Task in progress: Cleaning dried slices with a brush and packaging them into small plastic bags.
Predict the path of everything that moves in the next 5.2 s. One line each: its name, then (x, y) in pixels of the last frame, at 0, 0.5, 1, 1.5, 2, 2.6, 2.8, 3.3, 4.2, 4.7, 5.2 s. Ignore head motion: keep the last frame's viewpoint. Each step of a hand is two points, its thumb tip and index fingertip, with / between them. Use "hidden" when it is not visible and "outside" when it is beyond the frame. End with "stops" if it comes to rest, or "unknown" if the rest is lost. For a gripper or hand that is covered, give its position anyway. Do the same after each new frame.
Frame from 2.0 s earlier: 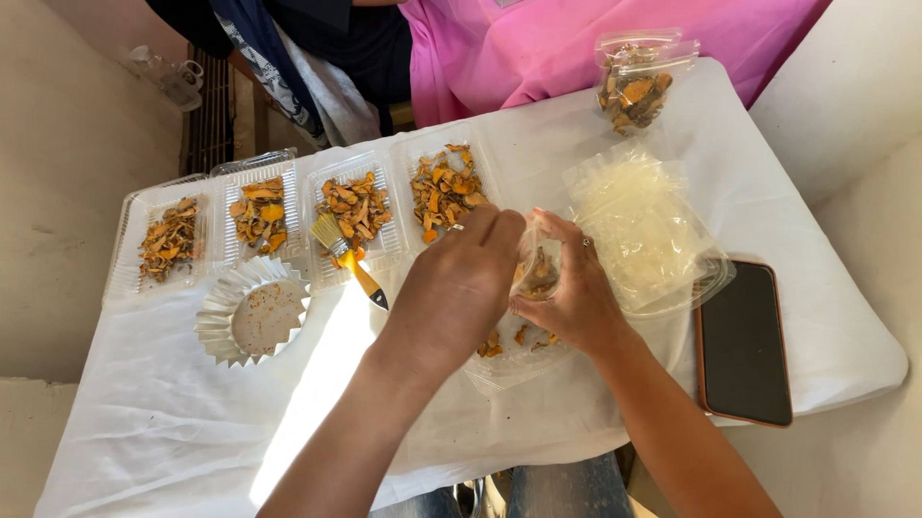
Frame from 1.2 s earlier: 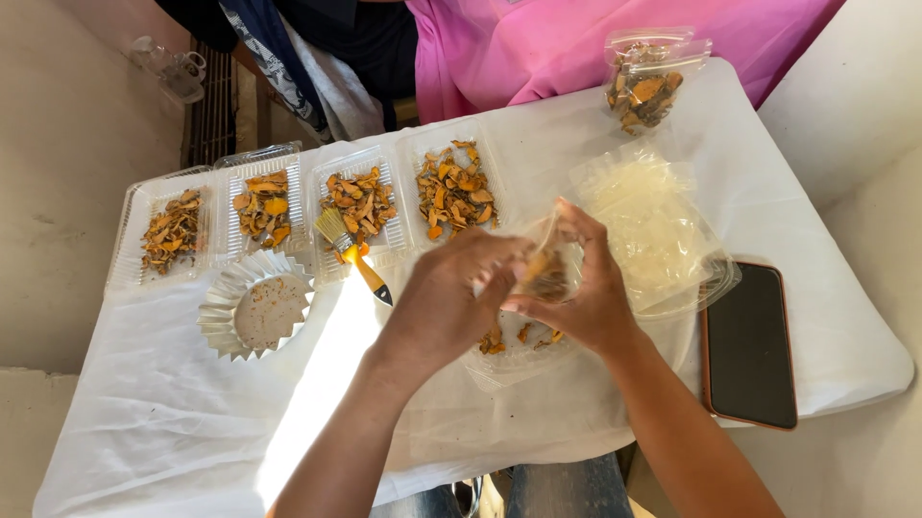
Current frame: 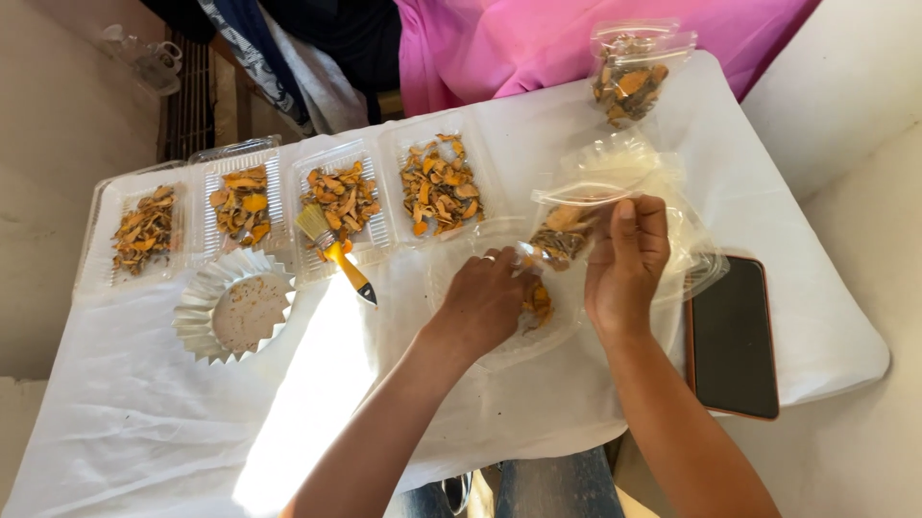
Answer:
small clear zip bag: (571, 224) (564, 224) (562, 224) (556, 228) (546, 234) (536, 254) (529, 253) (539, 258) (546, 260) (548, 250) (537, 267)
bunch of dried orange slices: (534, 304) (521, 313) (514, 315) (517, 317) (523, 320) (515, 320) (515, 326) stops
left hand: (514, 299)/(526, 282) (487, 296)/(504, 280) (472, 338)/(494, 279) (460, 308)/(479, 290) (491, 313)/(482, 287) (488, 307)/(494, 292) (491, 314)/(502, 299) (467, 319)/(477, 307) (525, 249)/(507, 227) (542, 271)/(535, 249) (561, 301)/(527, 265)
right hand: (631, 209)/(623, 208) (623, 208)/(614, 213) (619, 205)/(612, 211) (612, 207)/(604, 212) (596, 209)/(586, 217) (572, 220)/(584, 203) (541, 261)/(558, 194) (504, 303)/(548, 201) (528, 256)/(548, 204) (509, 286)/(561, 203) (517, 285)/(559, 210)

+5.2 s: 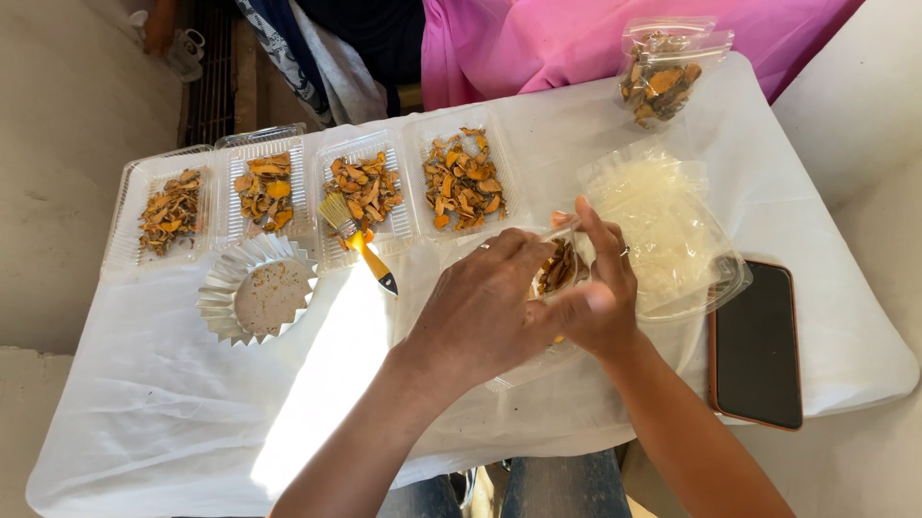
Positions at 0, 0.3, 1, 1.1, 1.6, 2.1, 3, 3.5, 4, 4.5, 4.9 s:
small clear zip bag: (562, 265) (573, 269) (614, 239) (604, 243) (600, 248) (598, 250) (592, 253) (577, 262) (580, 272) (576, 267) (599, 252)
bunch of dried orange slices: (540, 328) (540, 328) (540, 328) (540, 328) (549, 322) (546, 332) (538, 347) (475, 258) (582, 237) (572, 274) (594, 257)
left hand: (588, 299)/(552, 263) (566, 282)/(574, 277) (497, 299)/(505, 271) (489, 318)/(494, 292) (523, 333)/(534, 303) (524, 348)/(546, 314) (533, 337)/(544, 326) (498, 268)/(502, 261) (585, 244)/(579, 217) (554, 252)/(562, 237) (540, 335)/(530, 313)
right hand: (540, 282)/(587, 209) (538, 279)/(587, 214) (558, 265)/(655, 194) (549, 267)/(655, 198) (540, 276)/(645, 205) (540, 278)/(643, 205) (547, 278)/(627, 213) (530, 289)/(605, 217) (544, 268)/(597, 214) (530, 275)/(602, 207) (542, 286)/(648, 199)

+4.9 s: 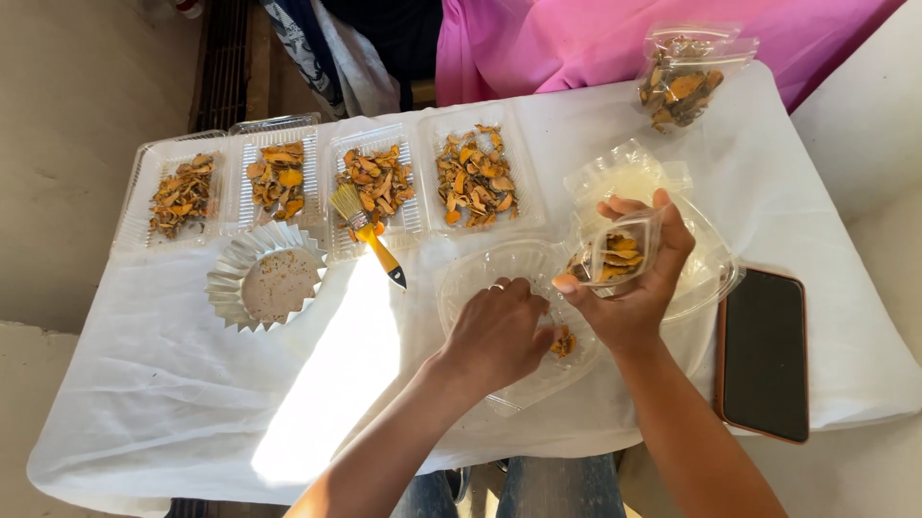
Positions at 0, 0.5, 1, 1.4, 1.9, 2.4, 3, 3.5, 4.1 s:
small clear zip bag: (615, 253) (611, 256) (607, 254) (604, 258) (578, 280) (576, 275) (587, 263) (580, 268) (579, 269)
bunch of dried orange slices: (619, 255) (611, 257) (607, 257) (604, 259) (578, 280) (576, 280) (586, 264) (579, 268) (577, 270)
left hand: (548, 335)/(538, 313) (547, 327)/(533, 312) (550, 335)/(539, 318) (551, 333)/(549, 324) (509, 290)/(503, 271) (572, 264)/(547, 254) (479, 360)/(485, 352) (476, 357)/(481, 346) (511, 355)/(513, 356)
right hand: (555, 285)/(668, 202) (549, 286)/(659, 204) (547, 289)/(653, 203) (544, 288)/(652, 205) (527, 305)/(604, 228) (536, 290)/(594, 228) (532, 286)/(617, 212) (523, 293)/(609, 215) (522, 296)/(609, 216)

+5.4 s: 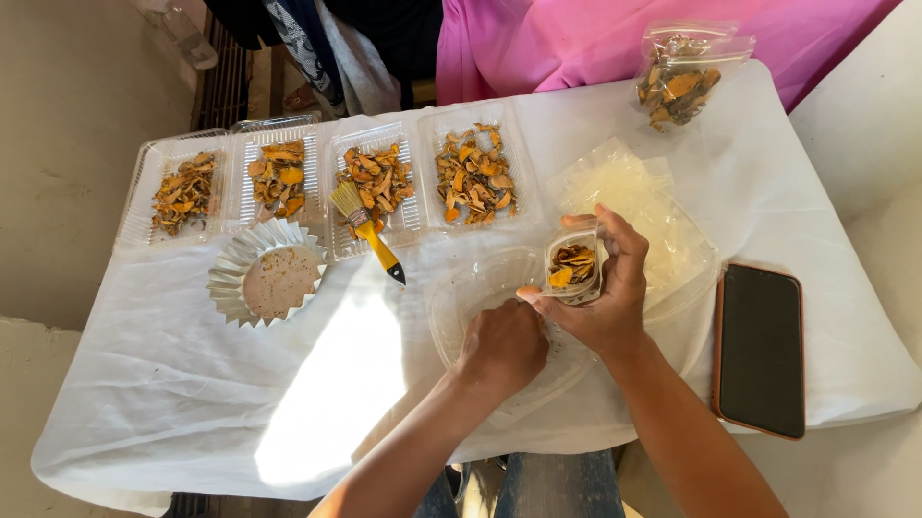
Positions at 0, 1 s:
left hand: (533, 333)/(526, 341) (547, 256)/(531, 265)

